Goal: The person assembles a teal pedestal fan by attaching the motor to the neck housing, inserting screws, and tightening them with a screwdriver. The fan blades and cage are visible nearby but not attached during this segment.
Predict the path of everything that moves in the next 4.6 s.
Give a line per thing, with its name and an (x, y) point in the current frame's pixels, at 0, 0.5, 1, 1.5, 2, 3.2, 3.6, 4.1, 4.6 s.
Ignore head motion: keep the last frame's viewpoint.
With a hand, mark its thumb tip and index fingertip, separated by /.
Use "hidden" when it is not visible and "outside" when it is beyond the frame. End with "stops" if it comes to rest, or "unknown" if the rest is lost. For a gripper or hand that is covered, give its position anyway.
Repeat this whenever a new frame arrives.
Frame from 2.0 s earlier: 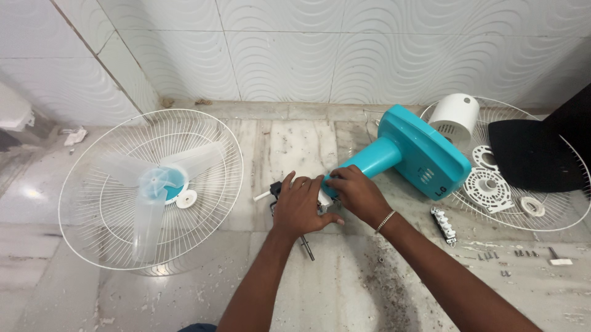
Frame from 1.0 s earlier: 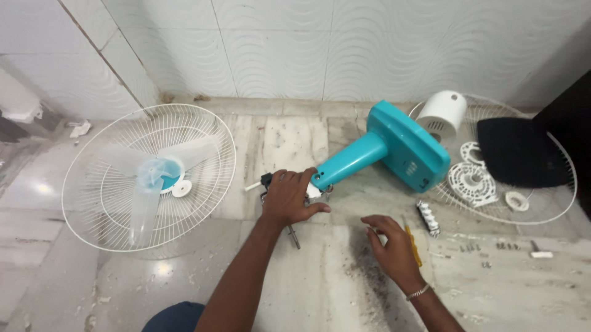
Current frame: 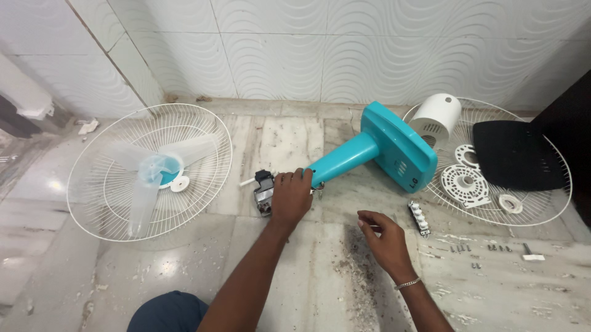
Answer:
teal fan base with neck: (380, 147) (375, 142) (374, 133) (377, 135) (380, 139) stops
right hand: (361, 223)/(360, 212) (366, 223)/(366, 211) (363, 239)/(360, 230) (357, 251)/(353, 245) (334, 200)/(331, 198) (321, 195)/(320, 193) (321, 194)/(320, 193) (323, 190)/(315, 197) (318, 199)/(318, 194)

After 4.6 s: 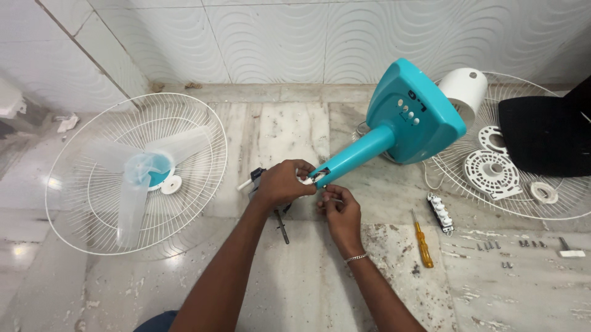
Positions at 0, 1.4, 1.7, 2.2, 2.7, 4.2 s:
right hand: (325, 195)/(324, 189) (321, 201)/(325, 189) (323, 200)/(327, 189) (318, 204)/(325, 189) (318, 205)/(323, 188) (360, 194)/(364, 182)

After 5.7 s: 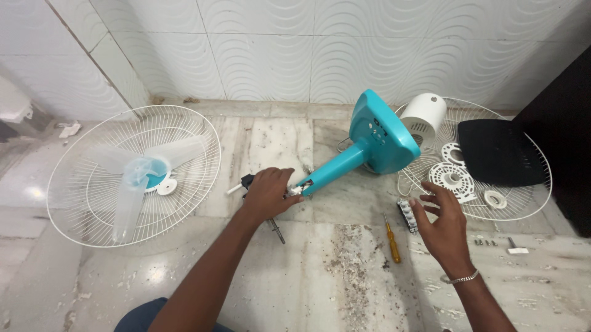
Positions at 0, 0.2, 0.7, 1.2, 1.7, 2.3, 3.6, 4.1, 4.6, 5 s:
yellow-handled screwdriver: (392, 240) (392, 240) (392, 240) (392, 240) (392, 240) (394, 238) (355, 210) (317, 188) (315, 190) (299, 178)
left hand: (302, 201)/(292, 172) (300, 202)/(280, 175) (285, 206)/(283, 184) (280, 204)/(282, 177) (280, 205)/(279, 168) (292, 212)/(281, 170) (307, 189)/(289, 170) stops
right hand: (411, 203)/(422, 184) (416, 191)/(420, 180) (374, 134)/(393, 114) (386, 161)/(399, 142) (390, 183)/(407, 165) (391, 230)/(400, 221) (352, 214)/(355, 200) (314, 192)/(317, 182) (310, 193)/(312, 182) (301, 188)/(300, 180)

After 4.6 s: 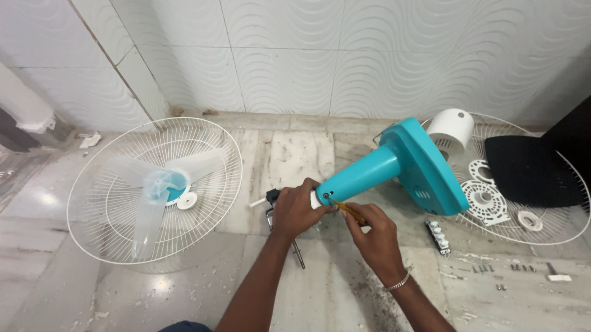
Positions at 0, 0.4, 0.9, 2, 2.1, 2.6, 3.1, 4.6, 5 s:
yellow-handled screwdriver: (351, 213) (335, 201) hidden hidden hidden (343, 205) hidden (343, 201) (340, 201)
right hand: (345, 215)/(347, 204) (337, 210)/(335, 201) (331, 198)/(346, 206) (335, 203)/(355, 212) (335, 204)/(355, 216) (342, 210)/(347, 201) (333, 204)/(351, 213) (345, 208)/(349, 198) (338, 208)/(348, 205)

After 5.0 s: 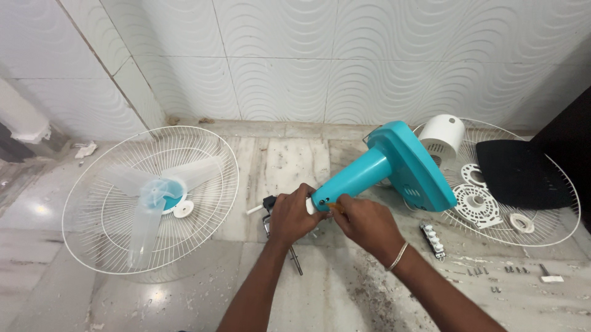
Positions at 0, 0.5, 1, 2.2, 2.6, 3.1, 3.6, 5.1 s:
right hand: (334, 214)/(344, 211) (336, 214)/(346, 198) (341, 213)/(336, 204) (330, 213)/(341, 210) (335, 205)/(342, 216) (342, 214)/(339, 205) (334, 208)/(342, 224) (335, 216)/(347, 204)

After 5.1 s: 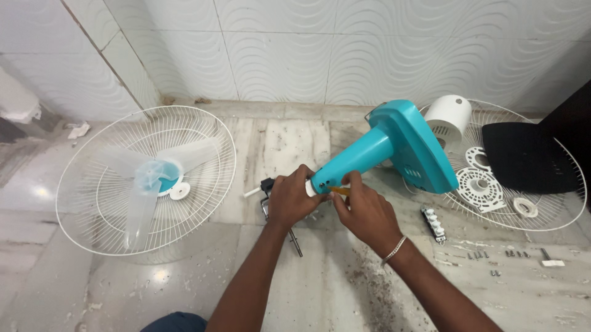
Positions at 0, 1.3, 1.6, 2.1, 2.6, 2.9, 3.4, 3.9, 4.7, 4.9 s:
right hand: (334, 197)/(346, 186) (330, 201)/(343, 189) (332, 192)/(344, 188) (324, 192)/(341, 193) (334, 196)/(341, 192) (330, 195)/(338, 194) (325, 194)/(338, 194) (336, 201)/(334, 194) (342, 200)/(346, 191) (344, 200)/(341, 194)

